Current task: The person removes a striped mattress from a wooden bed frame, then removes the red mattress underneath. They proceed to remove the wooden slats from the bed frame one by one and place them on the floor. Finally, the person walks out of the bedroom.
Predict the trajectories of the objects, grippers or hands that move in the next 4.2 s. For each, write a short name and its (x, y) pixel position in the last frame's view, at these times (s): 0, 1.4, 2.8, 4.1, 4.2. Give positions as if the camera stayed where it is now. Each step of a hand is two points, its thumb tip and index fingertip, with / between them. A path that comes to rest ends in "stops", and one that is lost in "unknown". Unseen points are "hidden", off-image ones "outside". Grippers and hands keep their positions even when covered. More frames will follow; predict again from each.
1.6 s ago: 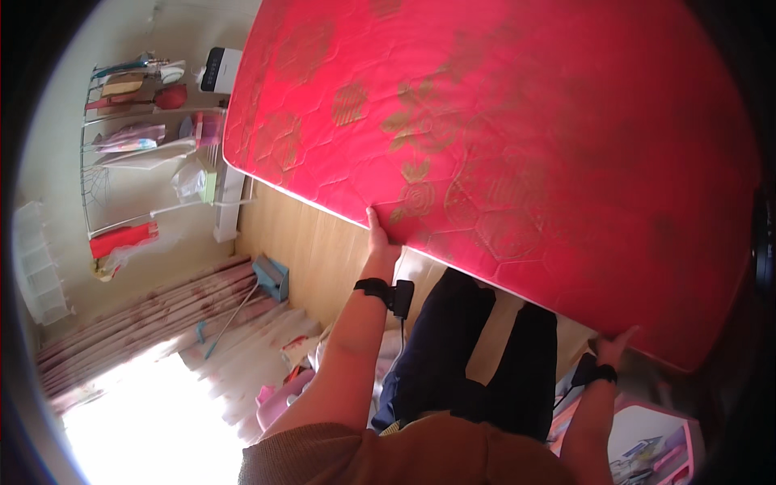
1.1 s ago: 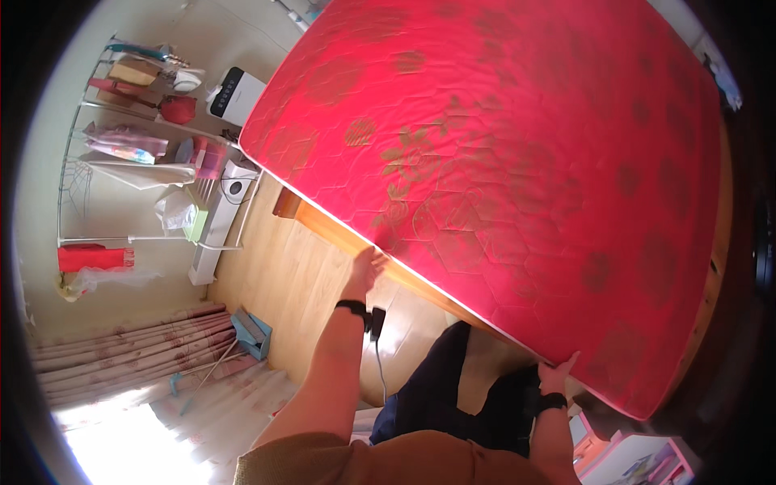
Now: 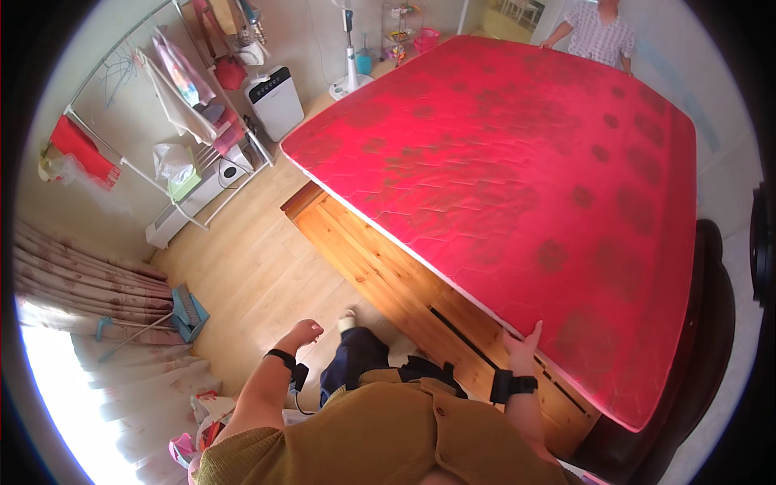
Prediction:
red patterned mattress: (521, 170) (360, 54) (354, 27) outside outside
left hand: (321, 330)/(320, 331) (188, 284)/(189, 288) (124, 401)/(131, 404) (237, 78)/(241, 76) (234, 77)/(238, 75)
right hand: (543, 320)/(524, 316) (335, 64)/(345, 72) (353, 41)/(352, 46) outside outside

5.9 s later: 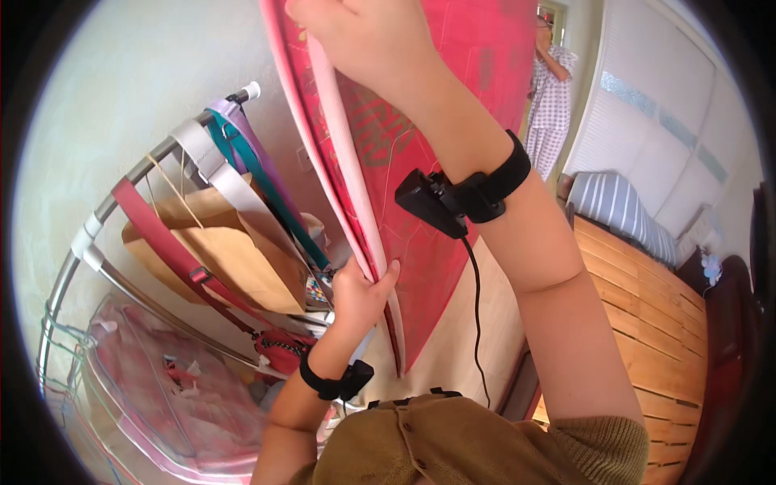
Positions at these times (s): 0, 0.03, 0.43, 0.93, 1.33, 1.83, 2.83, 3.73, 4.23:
red patterned mattress: (418, 158) (412, 156) (393, 165) (385, 194) (391, 154) (366, 149) (327, 165) (324, 205) (427, 200)
left hand: (391, 264)/(376, 262) (389, 263)/(374, 261) (346, 251)/(336, 253) (342, 255)/(326, 242) (348, 274)/(330, 258) (354, 283)/(349, 270) (316, 284)/(311, 288) (325, 299)/(304, 283) (341, 351)/(334, 336)
right hand: outside/(327, 14) outside/(323, 15) (234, 52)/(254, 60) (307, 104)/(313, 83) (336, 233)/(349, 167) (310, 254)/(310, 183) (347, 301)/(340, 264) (509, 398)/(510, 392) (499, 484)/(503, 479)

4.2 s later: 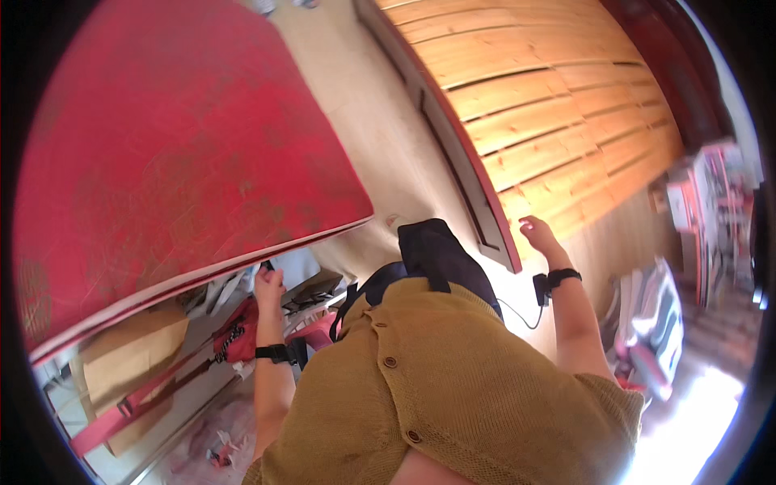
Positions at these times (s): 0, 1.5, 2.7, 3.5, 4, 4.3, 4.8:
left hand: (280, 270)/(266, 267) (541, 275)/(535, 273) (599, 244)/(594, 244) (601, 244)/(596, 245) (609, 213)/(602, 213) (607, 242)/(601, 244) (616, 231)/(611, 233)
right hand: (521, 229)/(520, 221) (688, 444)/(694, 436) (702, 245)/(701, 243) (685, 204)/(682, 203) (679, 189)/(676, 187) (674, 175)/(671, 173) (673, 176)/(670, 175)

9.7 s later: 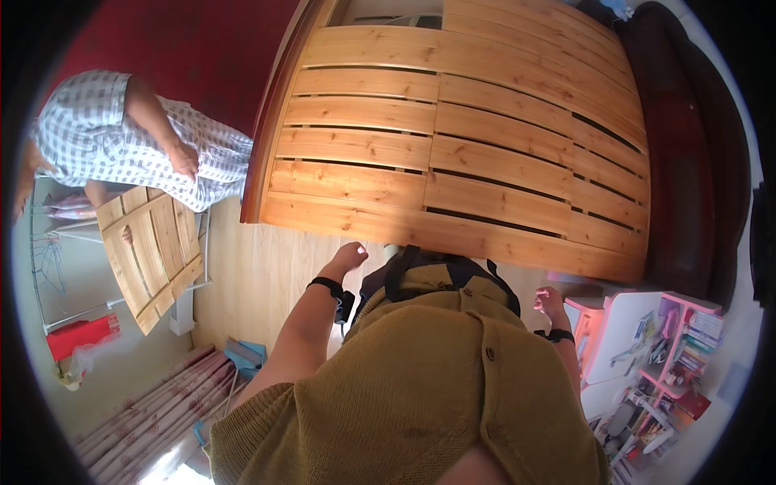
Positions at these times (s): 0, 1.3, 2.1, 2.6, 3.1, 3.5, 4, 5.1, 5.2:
wooden slat panel: (356, 131) (359, 146) (355, 119) (346, 123) (313, 290) (278, 369) (218, 385) (159, 360) (158, 359)
left hand: (366, 254)/(362, 252) (392, 184)/(382, 181) (379, 168)/(360, 171) (384, 179)/(365, 186) (381, 302)/(364, 291) (316, 368)/(317, 366) (244, 374)/(257, 371) (183, 352)/(190, 349) (182, 350)/(189, 347)
right hand: (539, 296)/(536, 293) (490, 343)/(487, 341) (391, 190)/(395, 188) (405, 204)/(413, 192) (424, 313)/(415, 284) (327, 369)/(324, 355) (230, 368)/(235, 359) (160, 346)/(162, 341) (160, 345)/(162, 339)

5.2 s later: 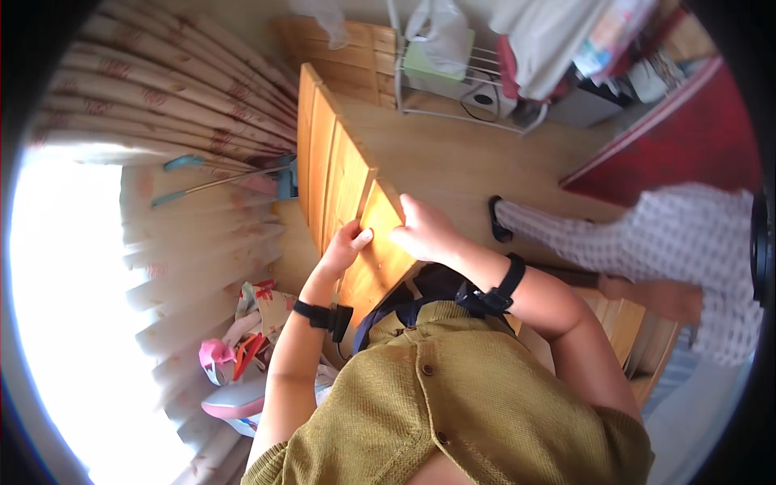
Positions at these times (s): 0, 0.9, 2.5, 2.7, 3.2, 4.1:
wooden slat panel: (347, 192) (352, 153) (384, 100) (384, 89) (392, 85) (392, 85)
left hand: (370, 230)/(372, 229) (390, 177)/(395, 169) (395, 207)/(398, 205) (351, 239)/(356, 236) (320, 252)/(323, 245) (456, 201)/(454, 196)
right hand: (397, 229)/(405, 216) (413, 190)/(407, 172) (491, 182)/(496, 156) (502, 160)/(507, 138) (497, 207)/(501, 184) (439, 371)/(443, 366)

